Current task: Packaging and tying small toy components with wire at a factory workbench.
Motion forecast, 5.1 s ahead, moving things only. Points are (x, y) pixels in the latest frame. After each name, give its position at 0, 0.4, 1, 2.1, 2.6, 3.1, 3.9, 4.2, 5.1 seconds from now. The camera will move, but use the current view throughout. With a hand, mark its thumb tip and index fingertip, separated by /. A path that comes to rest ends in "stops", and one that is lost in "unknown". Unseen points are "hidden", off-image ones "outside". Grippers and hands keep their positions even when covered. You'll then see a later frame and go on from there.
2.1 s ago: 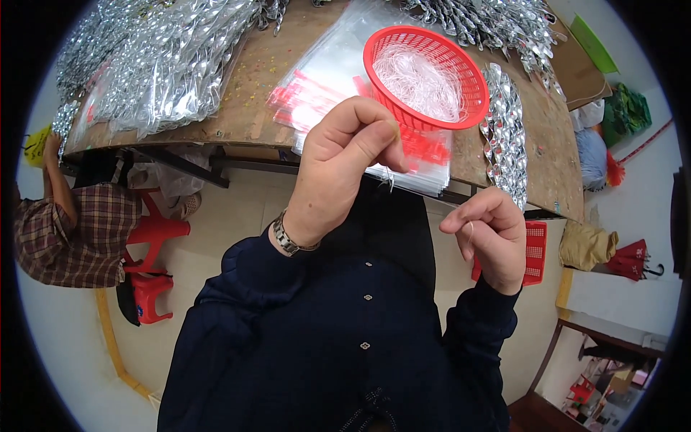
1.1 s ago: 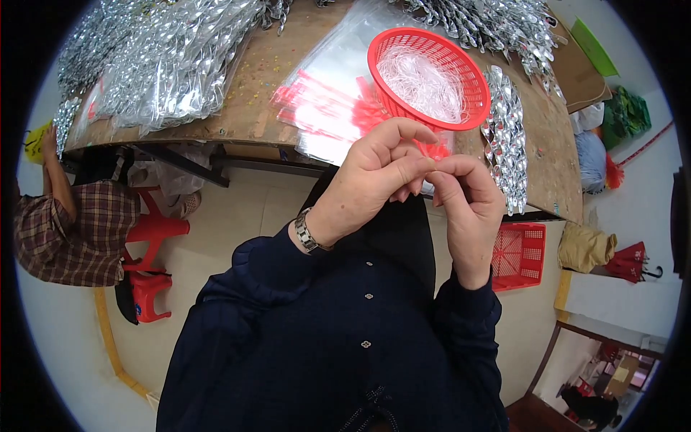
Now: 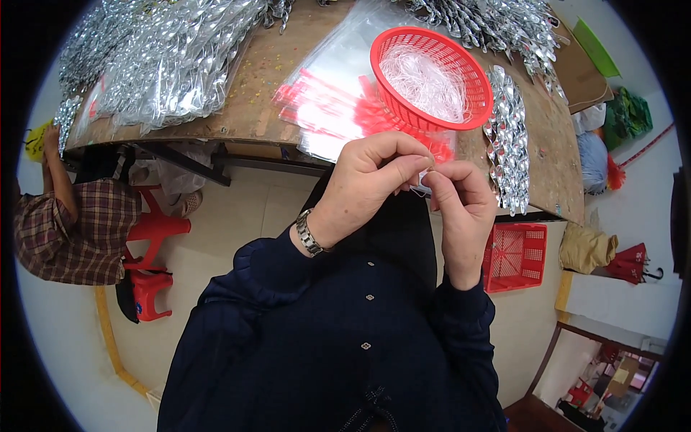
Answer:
thin white string: (422, 179) (421, 180) (424, 179) (439, 173) (440, 173) (438, 171) (439, 180) (446, 179) (469, 162)
left hand: (419, 161)/(428, 158) (419, 162)/(429, 158) (422, 167)/(432, 164) (434, 180)/(441, 182) (430, 181)/(437, 182) (427, 178)/(436, 179) (431, 184)/(436, 185) (434, 177)/(439, 175) (435, 163)/(441, 167)
right hand: (435, 176)/(432, 173) (432, 178)/(429, 175) (428, 181)/(429, 176) (450, 166)/(442, 165) (453, 164)/(445, 164) (460, 164)/(439, 155) (452, 175)/(454, 171) (459, 173)/(464, 168) (486, 171)/(481, 172)

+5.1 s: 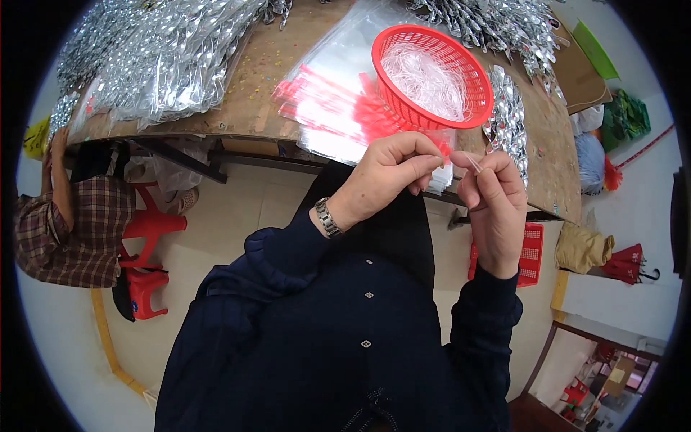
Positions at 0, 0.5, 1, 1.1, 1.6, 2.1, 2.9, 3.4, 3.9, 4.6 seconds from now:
thin white string: (469, 161) (441, 159) (432, 183) (432, 183) (441, 181) (443, 180) (441, 174) (438, 171) stops
left hand: (435, 161)/(441, 166) (434, 168)/(441, 169) (434, 169)/(439, 174) (432, 168)/(438, 174) (431, 174)/(437, 182) (435, 183)/(441, 192) (436, 177)/(440, 186) (431, 174)/(436, 180) (427, 172)/(432, 179) (426, 178)/(429, 176)
right hand: (486, 169)/(481, 170) (453, 186)/(453, 184) (442, 194)/(441, 191) (439, 192)/(441, 189) (453, 181)/(452, 184) (451, 176)/(450, 178) (448, 176)/(445, 176) (449, 177)/(448, 175) (442, 176)/(444, 174) (441, 178)/(444, 177)

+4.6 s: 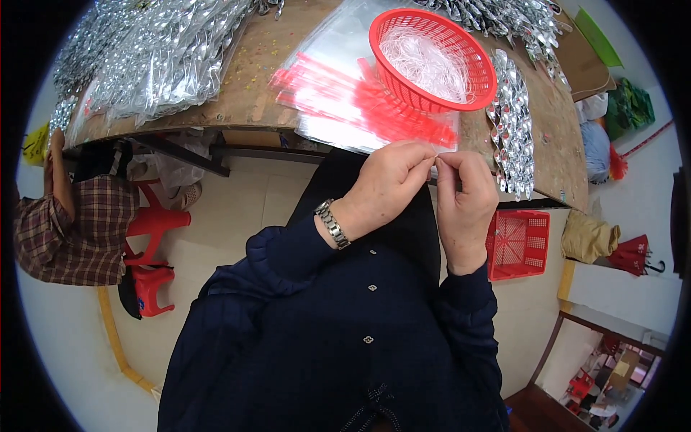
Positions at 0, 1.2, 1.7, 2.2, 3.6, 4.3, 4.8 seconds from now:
silver twisted strip: hidden hidden hidden hidden hidden (478, 176) (571, 153)
thin white string: (436, 157) (438, 153) (437, 156) (459, 161) (473, 178) (479, 73) hidden
left hand: (430, 162)/(433, 160) (433, 158)/(441, 162) (433, 159)/(438, 161) (436, 171)/(440, 175) (429, 180)/(431, 190) (461, 76)/(481, 69) (420, 126)/(435, 125)
right hand: (446, 162)/(449, 161) (448, 158)/(442, 155) (453, 157)/(440, 151) (480, 152)/(475, 154) (531, 162)/(530, 170) (439, 200)/(437, 196) (561, 146)/(556, 149)

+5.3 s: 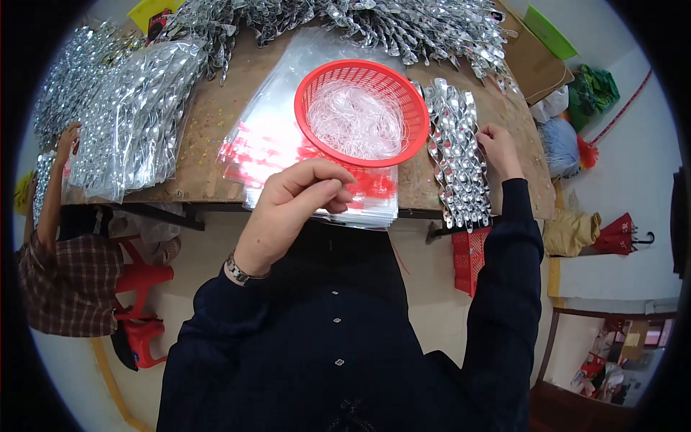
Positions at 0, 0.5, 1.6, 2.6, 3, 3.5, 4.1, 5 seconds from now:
silver twisted strip: hidden hidden (237, 75) (355, 132) (294, 184) (298, 190) (300, 194) (309, 192)
left hand: (332, 183)/(348, 177) (262, 95)/(266, 90) (229, 86)/(231, 82) (324, 249)/(326, 208) (272, 174)/(298, 143) (310, 176)/(316, 169) (318, 183)/(324, 177) (328, 180)/(338, 175)
right hand: (480, 135)/(480, 137) (487, 139)/(488, 138) (381, 214)/(376, 204) (342, 200)/(335, 199) (340, 256)/(339, 248) (401, 124)/(400, 117) (390, 119)/(391, 114) (396, 125)/(400, 128)

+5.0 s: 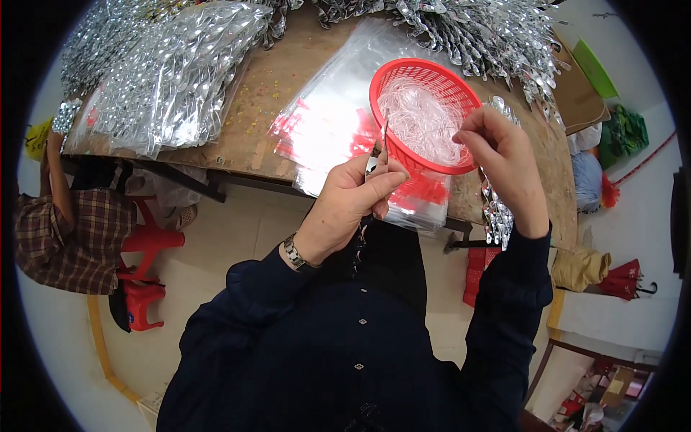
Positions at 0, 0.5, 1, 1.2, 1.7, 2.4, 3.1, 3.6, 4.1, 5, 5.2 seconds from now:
silver twisted strip: (371, 184) (388, 191) (384, 192) (380, 191) (373, 191) (394, 196) (396, 205) (423, 202) (425, 202) (432, 223) (433, 230)
thin white string: (452, 140) (432, 189) (410, 224) (413, 220) (415, 217) (419, 219) (420, 237) (449, 211) (450, 215) (450, 222) (461, 220)
left hand: (394, 176)/(403, 173) (418, 177)/(429, 177) (419, 175)/(419, 177) (414, 173)/(415, 173) (406, 173)/(409, 169) (419, 201)/(424, 199) (393, 177)/(426, 185) (417, 208)/(432, 198) (418, 213)/(431, 202) (427, 232)/(437, 216) (431, 243)/(441, 228)
right hand: (466, 136)/(469, 139) (443, 210)/(446, 208) (419, 250)/(423, 246) (419, 254)/(423, 251) (424, 255)/(428, 252) (420, 219)/(419, 211) (449, 229)/(449, 232) (449, 225)/(447, 230) unknown

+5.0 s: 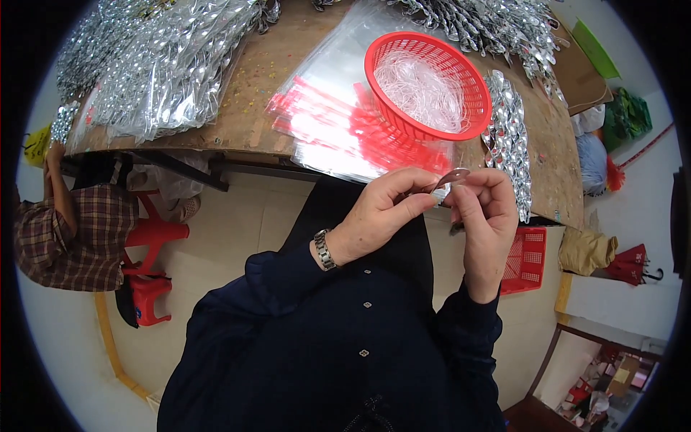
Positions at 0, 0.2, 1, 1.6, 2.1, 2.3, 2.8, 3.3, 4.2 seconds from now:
silver twisted strip: (434, 192) (435, 200) (421, 204) (388, 199) (381, 199) (379, 201) (383, 207) hidden hidden
thin white string: (452, 190) (463, 188) (430, 203) (410, 208) (418, 217) (426, 218) (431, 215) (423, 206) (429, 198)
left hand: (429, 202)/(439, 186) (434, 214)/(444, 198) (417, 201)/(424, 198) (386, 165)/(392, 171) (370, 137)/(381, 143) (375, 136)/(385, 142) (398, 143)/(406, 141) (417, 172)/(428, 150) (419, 184)/(432, 159)
right hand: (461, 186)/(464, 182) (468, 189)/(467, 184) (433, 205)/(432, 203) (432, 229)/(428, 209) (469, 264)/(468, 256) (484, 268)/(489, 260) (494, 238)/(495, 225) (447, 205)/(444, 202) (443, 200)/(437, 190)

